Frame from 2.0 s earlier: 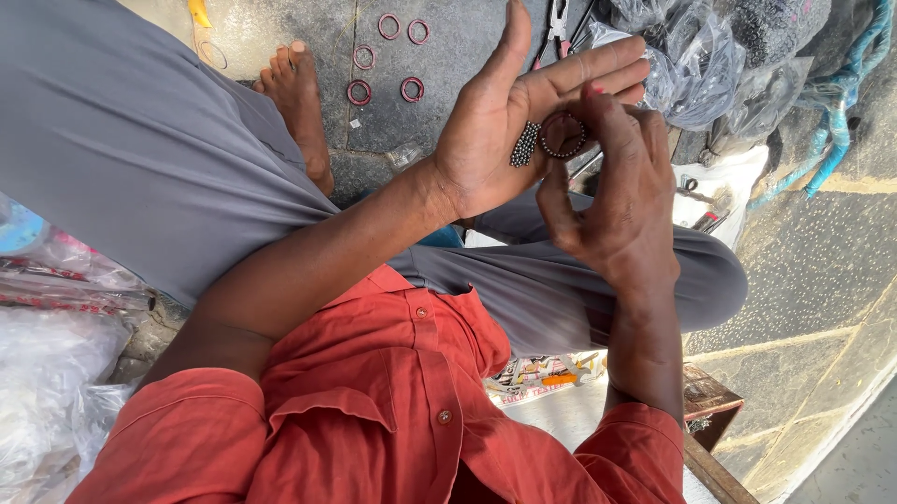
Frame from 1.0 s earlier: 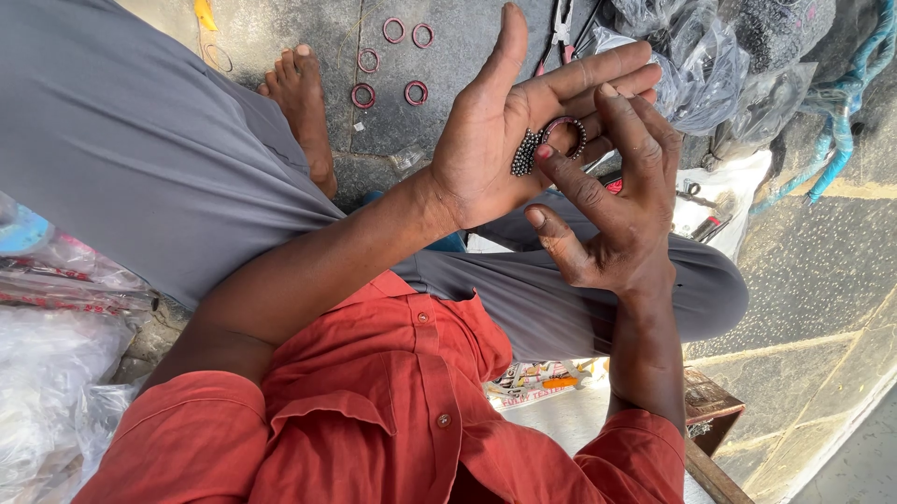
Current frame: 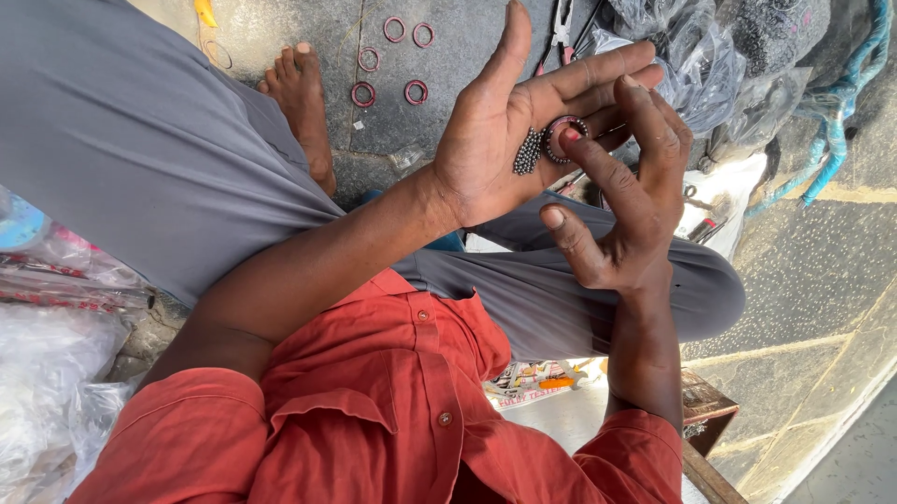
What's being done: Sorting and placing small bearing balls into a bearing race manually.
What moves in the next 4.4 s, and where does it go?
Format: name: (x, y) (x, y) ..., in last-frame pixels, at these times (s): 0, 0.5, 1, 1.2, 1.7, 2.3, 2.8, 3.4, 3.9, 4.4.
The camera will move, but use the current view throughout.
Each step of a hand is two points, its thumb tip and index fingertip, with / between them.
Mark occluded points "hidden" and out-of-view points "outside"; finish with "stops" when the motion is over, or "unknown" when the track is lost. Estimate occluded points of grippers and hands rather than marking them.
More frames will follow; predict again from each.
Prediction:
left hand: (496, 15)/(633, 59) (494, 18)/(631, 56) (500, 20)/(628, 70) (511, 9)/(638, 59) (515, 28)/(633, 69) (503, 16)/(637, 61) (506, 15)/(640, 64) (496, 11)/(641, 61) stops
right hand: (543, 206)/(568, 137) (548, 211)/(567, 137) (553, 171)/(625, 96) (551, 164)/(626, 94) (564, 166)/(601, 105) (539, 192)/(560, 139) (549, 194)/(566, 140) (557, 175)/(576, 135) stops

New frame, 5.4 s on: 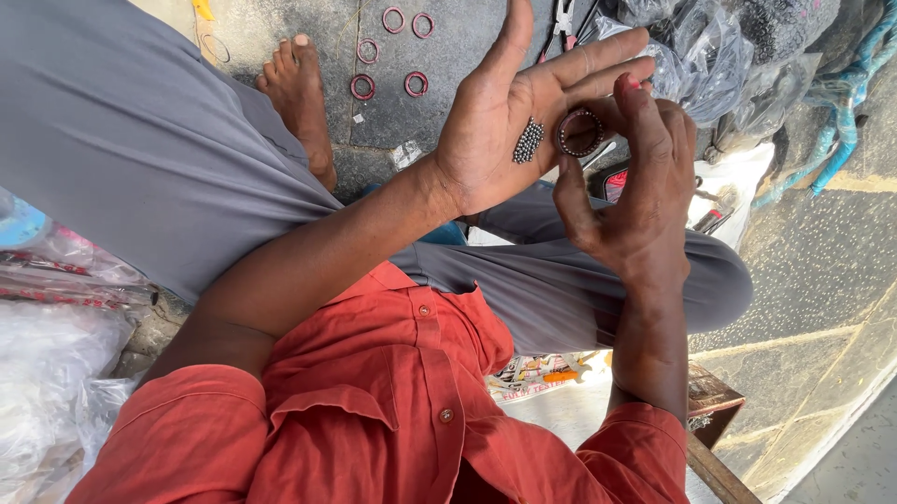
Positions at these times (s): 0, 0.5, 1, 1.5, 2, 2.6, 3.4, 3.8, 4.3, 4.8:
ball-filled bearing race ring: (580, 132) (566, 137) (567, 141) (557, 140) (557, 138) (567, 134) (577, 134) (557, 139) (564, 133) (570, 135)
left hand: (504, 2)/(639, 45) (496, 12)/(626, 57) (510, 8)/(643, 52) (526, 28)/(635, 63) (525, 32)/(637, 58) (504, 15)/(636, 61) (508, 19)/(630, 60) (517, 24)/(634, 65) (502, 19)/(632, 64) (513, 16)/(634, 53)
right hand: (568, 154)/(635, 89) (551, 176)/(594, 100) (563, 168)/(609, 96) (557, 165)/(591, 96) (559, 166)/(580, 105) (542, 202)/(557, 144) (563, 156)/(620, 100) (556, 167)/(578, 115) (546, 191)/(555, 137) (570, 163)/(611, 96)

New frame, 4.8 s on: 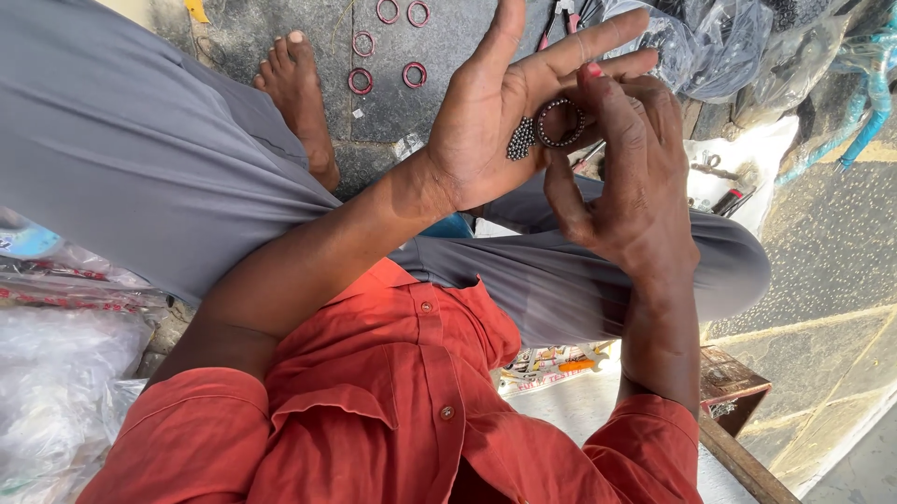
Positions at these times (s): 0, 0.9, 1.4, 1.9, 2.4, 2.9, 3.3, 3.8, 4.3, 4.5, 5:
ball-filled bearing race ring: (561, 122) (547, 120) (561, 114) (559, 113) (550, 120) (566, 111) (779, 16) hidden (473, 40) (467, 39) (449, 38)
red greased bearing race ring: (418, 13) (418, 13) (418, 13) (418, 13) (418, 13) (418, 13) (418, 13) (418, 13) (418, 13) (418, 13) outside
bunch of small steel bearing balls: (520, 139) (523, 144) (517, 139) (515, 140) (516, 145) (500, 128) (498, 88) (389, 34) outside outside outside
left hand: (496, 1)/(626, 33) (497, 2)/(633, 43) outside/(622, 35) outside/(622, 37) (487, 0)/(619, 41) outside/(616, 16) outside outside outside outside outside
right hand: (564, 151)/(599, 79) (538, 186)/(552, 116) (560, 146)/(591, 69) (543, 153)/(571, 87) (531, 188)/(536, 131) (547, 130)/(608, 51) (610, 94)/(663, 52) (565, 89)/(614, 44) (463, 71)/(476, 35) (437, 57)/(449, 14) (476, 12)/outside

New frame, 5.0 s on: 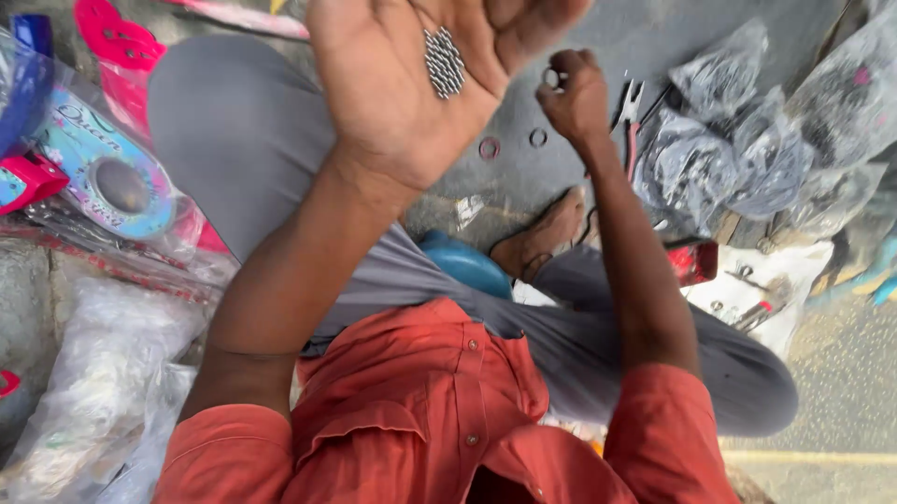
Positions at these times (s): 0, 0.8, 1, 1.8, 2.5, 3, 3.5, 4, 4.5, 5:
red greased bearing race ring: (554, 80) (585, 279) (593, 247) (598, 235) (573, 249) (571, 255) (596, 247) (609, 252) (596, 257) (577, 264)
bunch of small steel bearing balls: (444, 63) (572, 197) (578, 203) (579, 209) (578, 211) (580, 210) (584, 203) (584, 210) stops
left hand: outside (578, 84)/(697, 127) (585, 89)/(703, 140) (567, 85)/(701, 140) (569, 81)/(708, 138) (570, 80)/(710, 139) (568, 82)/(706, 131) (578, 90)/(708, 142) (566, 86)/(698, 145) (564, 81)/(705, 136)
right hand: (542, 88)/(551, 66) (605, 218)/(620, 166) (604, 222)/(621, 171) (583, 274)/(615, 216) (580, 275)/(607, 220) (578, 266)/(611, 209) (601, 226)/(668, 180) (599, 237)/(636, 197) (589, 258)/(616, 210) (581, 254)/(619, 202)

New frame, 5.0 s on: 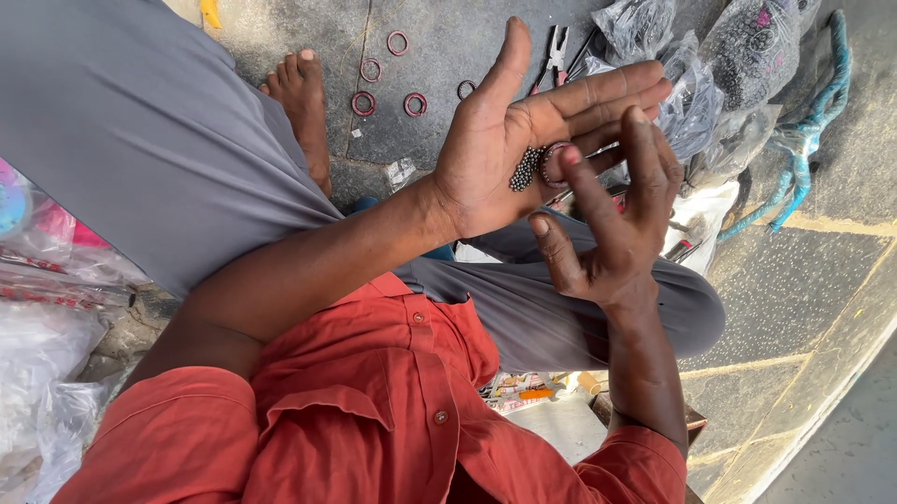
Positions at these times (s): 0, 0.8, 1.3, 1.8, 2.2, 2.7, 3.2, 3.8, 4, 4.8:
left hand: (503, 30)/(639, 82) (498, 25)/(626, 76) (503, 29)/(627, 79) (518, 43)/(633, 93) (495, 26)/(624, 84) (497, 29)/(626, 89) (500, 26)/(629, 75) (532, 32)/(638, 81) (526, 44)/(633, 89) (506, 35)/(625, 89)
right hand: (531, 212)/(564, 154) (526, 196)/(563, 143) (539, 179)/(600, 117) (547, 183)/(580, 123) (539, 213)/(561, 161) (534, 213)/(557, 157) (535, 194)/(614, 125) (562, 184)/(587, 119) (554, 185)/(584, 128) (534, 205)/(553, 152)

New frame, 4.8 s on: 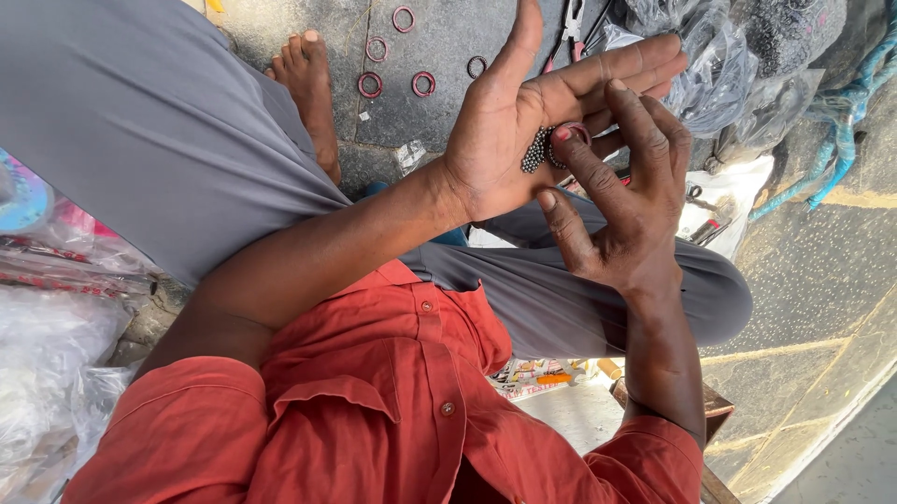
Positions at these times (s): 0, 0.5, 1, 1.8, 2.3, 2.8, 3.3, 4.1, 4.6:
left hand: (511, 8)/(641, 62) (508, 5)/(637, 52) (532, 22)/(650, 62) (506, 19)/(637, 62) (514, 12)/(640, 57) (532, 23)/(648, 71) (519, 13)/(646, 68) (507, 5)/(637, 52) (508, 4)/(640, 53)
right hand: (545, 191)/(564, 134) (551, 166)/(620, 99) (567, 168)/(587, 109) (540, 194)/(564, 134) (563, 163)/(628, 92) (557, 177)/(587, 114) (541, 206)/(567, 144) (539, 192)/(573, 134) (537, 196)/(567, 139)

